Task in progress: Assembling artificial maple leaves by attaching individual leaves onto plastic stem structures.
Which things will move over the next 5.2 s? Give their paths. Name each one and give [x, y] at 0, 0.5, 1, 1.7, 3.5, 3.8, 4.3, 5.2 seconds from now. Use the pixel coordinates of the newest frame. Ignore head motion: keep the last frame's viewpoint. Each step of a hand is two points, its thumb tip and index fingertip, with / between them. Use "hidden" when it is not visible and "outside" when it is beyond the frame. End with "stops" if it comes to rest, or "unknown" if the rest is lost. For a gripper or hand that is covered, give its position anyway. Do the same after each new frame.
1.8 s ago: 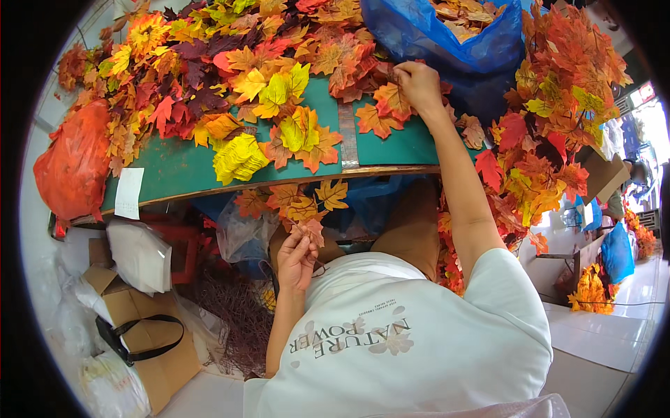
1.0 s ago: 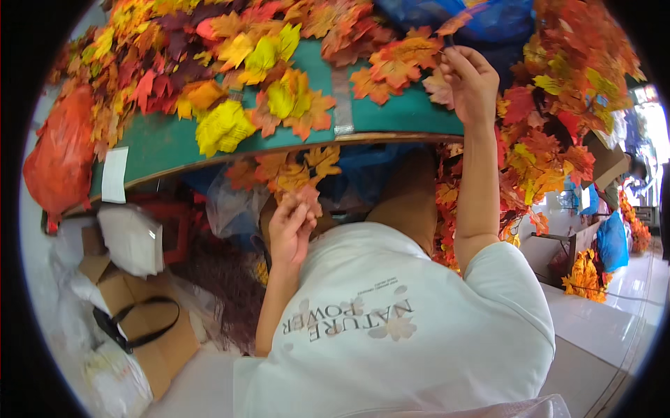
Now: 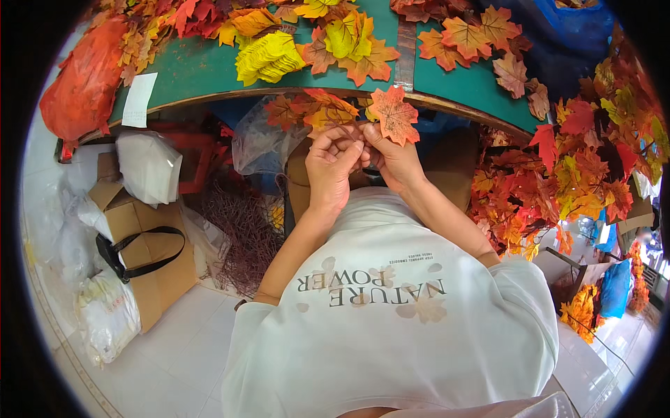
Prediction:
small orange leaf sprig: [368, 111] [368, 112] [366, 115] [368, 112] [335, 112] hidden hidden hidden
left hand: [358, 144]/[352, 130] [360, 142]/[353, 130] [360, 144]/[353, 133] [366, 144]/[360, 130] [342, 138]/[338, 130] [321, 132]/[320, 125] [333, 141]/[338, 141] [330, 155]/[335, 146]
right hand: [368, 128]/[365, 128] [372, 127]/[365, 130] [371, 129]/[363, 131] [380, 128]/[369, 127] [363, 145]/[354, 143] [348, 158]/[344, 154] [352, 149]/[344, 135] [316, 38]/[313, 3]

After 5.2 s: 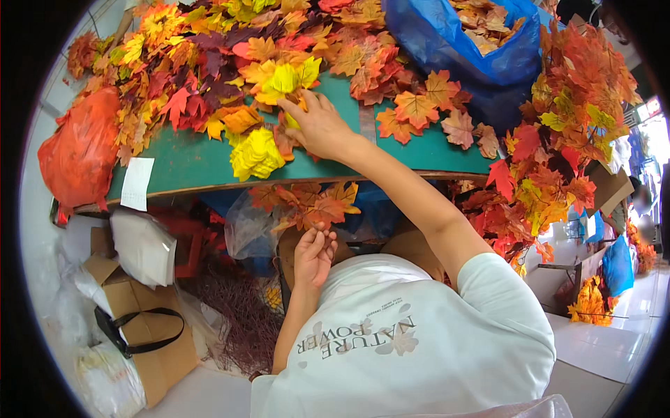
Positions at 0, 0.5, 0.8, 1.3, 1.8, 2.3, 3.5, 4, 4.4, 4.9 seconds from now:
orange maple leaf branch: [306, 205] [307, 205] [304, 210] [307, 210] [308, 206] [307, 208] [279, 222] stops
bunch of red, yellow and purple leaves: [215, 87] [215, 87] [215, 87] [212, 72] [379, 54] [388, 103] [388, 113] stops
red and purple two-leaf sprig: hidden hidden hidden hidden [317, 101] [320, 104] [399, 3] [347, 171] [334, 195] [334, 191]
left hand: [320, 233]/[323, 225] [327, 238]/[331, 233] [327, 242]/[329, 237] [325, 243]/[327, 239] [325, 239]/[328, 236] [319, 241]/[322, 237] [293, 243]/[295, 234] [323, 220]/[327, 214] [327, 225]/[332, 222] [325, 221]/[328, 220]
right hand: [297, 130]/[292, 98] [327, 113]/[324, 100] [241, 86]/[217, 48] [238, 46]/[231, 45] [388, 44]/[384, 26] [412, 67]/[413, 49] [397, 36]/[392, 33] [340, 187]/[336, 183] [332, 211]/[332, 201] [332, 208]/[333, 199]

